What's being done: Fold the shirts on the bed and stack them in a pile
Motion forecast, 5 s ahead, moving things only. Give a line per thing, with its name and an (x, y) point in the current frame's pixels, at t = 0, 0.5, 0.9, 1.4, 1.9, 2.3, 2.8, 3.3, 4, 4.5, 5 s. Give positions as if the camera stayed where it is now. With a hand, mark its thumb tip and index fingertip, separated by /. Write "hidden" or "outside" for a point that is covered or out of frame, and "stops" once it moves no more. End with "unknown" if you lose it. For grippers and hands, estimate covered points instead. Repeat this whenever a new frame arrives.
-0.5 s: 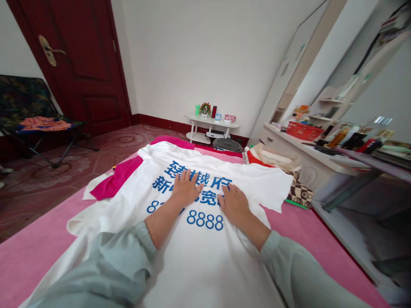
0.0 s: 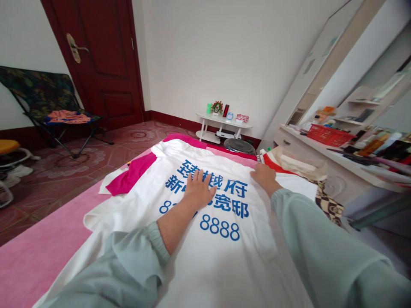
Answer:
white T-shirt with blue print: (198, 235) (199, 237) (199, 237) (198, 237) (197, 238) (199, 238) (199, 248) (199, 277) (187, 292) (195, 261) (197, 256)
left hand: (217, 186)/(210, 175) (217, 186)/(210, 174) (216, 185)/(210, 174) (217, 186)/(214, 176) (219, 188)/(215, 177) (223, 194)/(221, 181) (219, 203)/(212, 184) outside/(192, 255) outside/(90, 255) outside/(50, 299) (223, 231)/(222, 206)
right hand: (253, 171)/(255, 170) (235, 176)/(237, 172) (231, 177)/(231, 176) (255, 167)/(256, 163) (247, 175)/(244, 172) (242, 179)/(247, 171) (244, 208)/(244, 194) (290, 298)/(272, 261) outside unknown

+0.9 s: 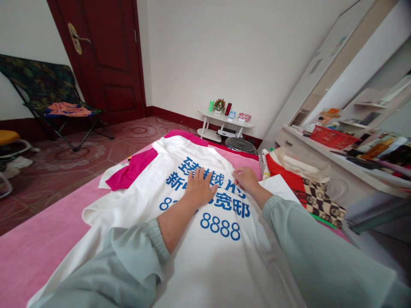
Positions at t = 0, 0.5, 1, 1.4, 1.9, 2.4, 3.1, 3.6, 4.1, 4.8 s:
white T-shirt with blue print: (198, 235) (197, 235) (197, 236) (198, 236) (198, 247) (198, 276) (186, 292) (195, 260) (197, 255) (199, 249)
left hand: (218, 184)/(211, 173) (218, 185)/(215, 174) (220, 187)/(216, 175) (224, 193)/(222, 180) (220, 202)/(213, 183) outside/(192, 254) (48, 306)/(88, 251) outside/(46, 294) (224, 231)/(223, 205) (237, 212)/(241, 204)
right hand: (233, 176)/(232, 175) (257, 167)/(258, 163) (249, 175)/(245, 171) (243, 178)/(248, 171) (245, 208)/(245, 193) (290, 300)/(272, 263) outside unknown

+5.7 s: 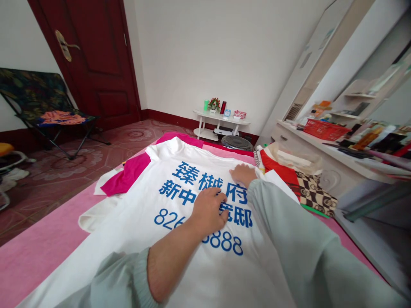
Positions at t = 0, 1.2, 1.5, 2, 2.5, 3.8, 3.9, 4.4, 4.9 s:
white T-shirt with blue print: (199, 244) (200, 247) (197, 248) (195, 240) (198, 243) (197, 251) (200, 273) (222, 269) (215, 245)
left hand: (228, 211)/(227, 199) (217, 199)/(210, 185) (210, 198)/(208, 184) (158, 150)/(143, 152) (164, 140)/(161, 132) unknown
right hand: (229, 169)/(236, 165) (225, 199)/(232, 189) (228, 200)/(227, 193) (228, 201)/(228, 193) (228, 201)/(227, 193) (216, 196)/(209, 183) (217, 193)/(212, 176) (219, 192)/(218, 177) (220, 191)/(215, 182)

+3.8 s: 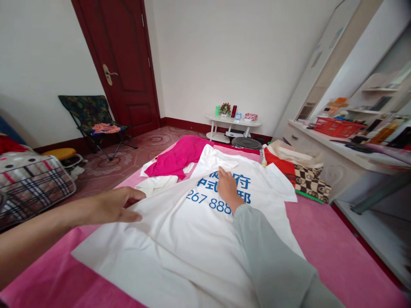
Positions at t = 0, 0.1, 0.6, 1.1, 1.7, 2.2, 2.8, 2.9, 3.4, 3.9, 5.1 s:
white T-shirt with blue print: (209, 219) (209, 220) (224, 220) (222, 216) (225, 212) (224, 210) (227, 213) (226, 213) (225, 211) (220, 226) (225, 215)
right hand: (222, 181)/(217, 172) (223, 179)/(220, 167) (226, 179)/(225, 168) (226, 178)/(222, 172) (231, 164)/(237, 161) (230, 153)/(227, 150) (229, 155)/(234, 156) (233, 159)/(238, 159) (227, 167)/(228, 158) (221, 208)/(216, 196) (186, 251)/(183, 247)

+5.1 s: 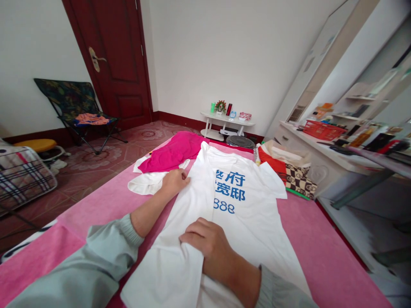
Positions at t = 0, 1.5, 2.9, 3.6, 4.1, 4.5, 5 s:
white T-shirt with blue print: (222, 212) (218, 211) (217, 221) (218, 227) (221, 230) (220, 224) (214, 209)
left hand: (187, 179)/(185, 179) (187, 182)/(191, 173) (212, 200)/(216, 187) (216, 195)/(216, 188) (230, 179)/(231, 177) (232, 155)/(233, 153) (209, 162)/(212, 159)
right hand: (184, 249)/(181, 245) (194, 268)/(176, 259) (258, 149)/(254, 151) (305, 305)/outside outside/(298, 292) outside/(247, 260) (209, 303)/(200, 257)

